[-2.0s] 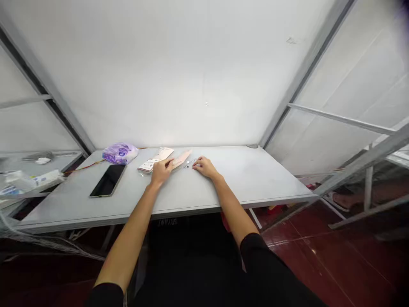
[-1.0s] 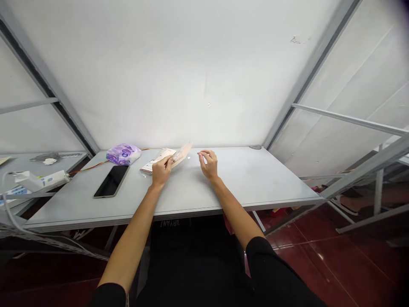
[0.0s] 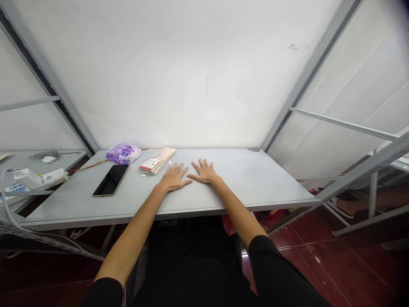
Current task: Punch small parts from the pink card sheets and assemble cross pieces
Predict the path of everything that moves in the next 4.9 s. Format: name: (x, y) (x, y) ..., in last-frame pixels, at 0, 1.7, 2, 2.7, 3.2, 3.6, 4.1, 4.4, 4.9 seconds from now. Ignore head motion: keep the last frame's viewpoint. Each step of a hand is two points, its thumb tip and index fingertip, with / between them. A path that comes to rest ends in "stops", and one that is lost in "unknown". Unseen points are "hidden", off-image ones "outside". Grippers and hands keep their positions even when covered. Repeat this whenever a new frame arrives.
pink card packet with red label: (158, 159) hidden (187, 157) (192, 159) (190, 158) (174, 151) (174, 153) (193, 159) (225, 159)
small clear stick part with dark tip: hidden hidden hidden hidden hidden (197, 157) (192, 165) (191, 166) (188, 168)

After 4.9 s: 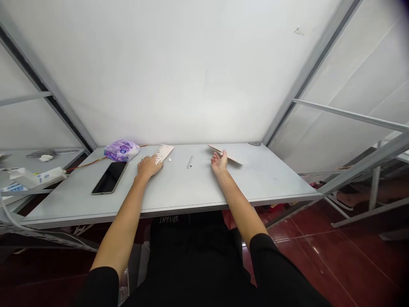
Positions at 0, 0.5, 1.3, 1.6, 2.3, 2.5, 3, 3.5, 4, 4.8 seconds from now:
pale pink card packet with dark label: (160, 156) (160, 156) (194, 160) (183, 156) (173, 154) (179, 153) (219, 151) (222, 154) (239, 160) (239, 160)
pink card packet with green label: hidden hidden (155, 159) (155, 159) (155, 159) (155, 159) (155, 159) (155, 159) (156, 156) (189, 155)
small clear stick part with dark tip: hidden hidden hidden (200, 159) (192, 163) stops
left hand: (161, 163)/(156, 156) (156, 158)/(155, 154) (191, 170)/(191, 160) (182, 164)/(181, 157) (174, 160)/(173, 155) (179, 161)/(178, 156) (178, 158)/(179, 156) (171, 159)/(172, 155) (163, 165)/(159, 159) (174, 160)/(180, 152)
right hand: (225, 149)/(220, 152) (192, 168)/(190, 167) (195, 160)/(204, 154) (205, 154)/(207, 152) (193, 162)/(194, 165) (195, 156)/(195, 163) (219, 150)/(216, 152) (217, 150)/(216, 150) (223, 151)/(221, 149) (201, 151)/(201, 151)

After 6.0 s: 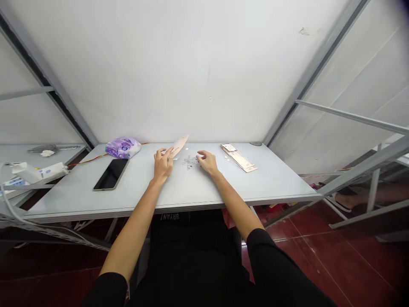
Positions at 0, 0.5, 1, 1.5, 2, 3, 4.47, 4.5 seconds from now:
pink card packet with green label: (177, 148) (179, 148) (209, 146) (234, 154) (239, 157) (239, 157) (191, 155) (191, 154)
left hand: (170, 155)/(173, 149) (170, 155)/(174, 149) (184, 161)/(183, 148) (184, 162)/(182, 154) (182, 163)/(180, 156) (186, 171)/(178, 160) (182, 163)/(179, 160) (182, 163)/(179, 160)
right hand: (197, 157)/(196, 154) (197, 157)/(196, 159) (209, 146)/(209, 150) (232, 149)/(224, 146) (220, 147)/(216, 147) (195, 171)/(202, 155) (188, 161)/(184, 157) (187, 161)/(182, 158)

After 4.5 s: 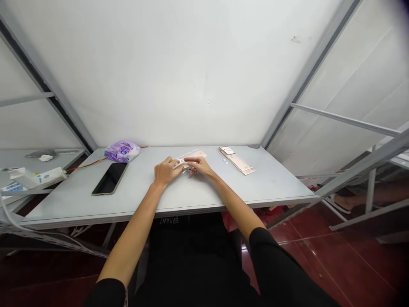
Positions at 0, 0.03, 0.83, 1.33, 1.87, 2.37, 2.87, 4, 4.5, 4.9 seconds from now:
pale pink card packet with dark label: (237, 159) (237, 159) (237, 159) (237, 159) (237, 159) (237, 159) (237, 159) (237, 160) (188, 159) (182, 166)
pink card packet with green label: (190, 158) (189, 157) (175, 158) (175, 159) (174, 159) (180, 161) (181, 160) (156, 158) (153, 160) (153, 160)
small clear stick part with dark tip: hidden hidden (189, 165) (190, 164) (191, 156) hidden hidden hidden hidden hidden
left hand: (181, 166)/(178, 163) (180, 166)/(177, 163) (170, 162)/(168, 164) (170, 162)/(167, 164) (173, 163)/(169, 167) (177, 166)/(172, 167) (177, 165)/(172, 167) (160, 166)/(161, 163) (176, 162)/(173, 160) (179, 166)/(179, 165)
right hand: (187, 164)/(183, 160) (186, 164)/(181, 161) (191, 164)/(192, 159) (193, 163)/(193, 161) (194, 154)/(193, 153) (183, 165)/(182, 163) (182, 167)/(179, 164) (229, 152)/(231, 149) (194, 156)/(193, 154) (186, 162)/(185, 159)

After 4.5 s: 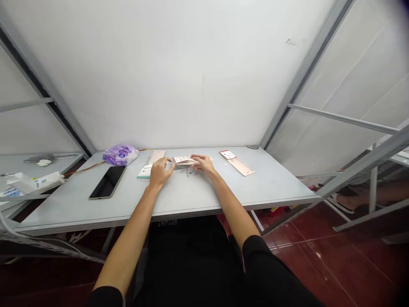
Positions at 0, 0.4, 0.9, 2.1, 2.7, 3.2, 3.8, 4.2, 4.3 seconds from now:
pale pink card packet with dark label: (185, 161) (180, 168) (177, 161) (177, 161) (181, 164) (179, 157) (161, 154) (155, 160) (155, 159)
left hand: (174, 164)/(171, 162) (177, 168)/(177, 168) (173, 165)/(172, 165) (171, 163)/(170, 164) (175, 165)/(176, 166) (171, 161)/(173, 161) (155, 156)/(157, 155) (158, 169)/(159, 168) (159, 169)/(159, 168)
right hand: (193, 158)/(192, 156) (185, 164)/(184, 162) (191, 171)/(190, 170) (191, 166)/(190, 167) (184, 165)/(183, 166) (203, 151)/(203, 148) (233, 152)/(229, 150) (231, 152)/(231, 151) (229, 152)/(230, 150)

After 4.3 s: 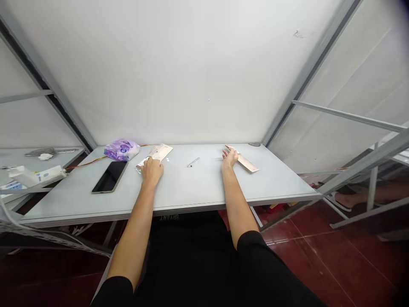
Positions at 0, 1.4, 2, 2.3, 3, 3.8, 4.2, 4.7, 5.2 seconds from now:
pink card packet with red label: (242, 159) (182, 156) (185, 156) (184, 162) (164, 145) (148, 159) (150, 154) (160, 151) (193, 154)
left hand: (161, 165)/(160, 164) (174, 159)/(175, 163) (179, 162)/(179, 164) (180, 163)/(181, 165) (155, 147)/(154, 151) (194, 175)/(190, 162) (158, 154)/(153, 150) (158, 154)/(160, 151) (191, 165)/(192, 160)
right hand: (231, 149)/(232, 147) (195, 165)/(196, 162) (201, 150)/(199, 152) (191, 160)/(190, 162) (200, 151)/(198, 155) (188, 168)/(191, 158) unknown

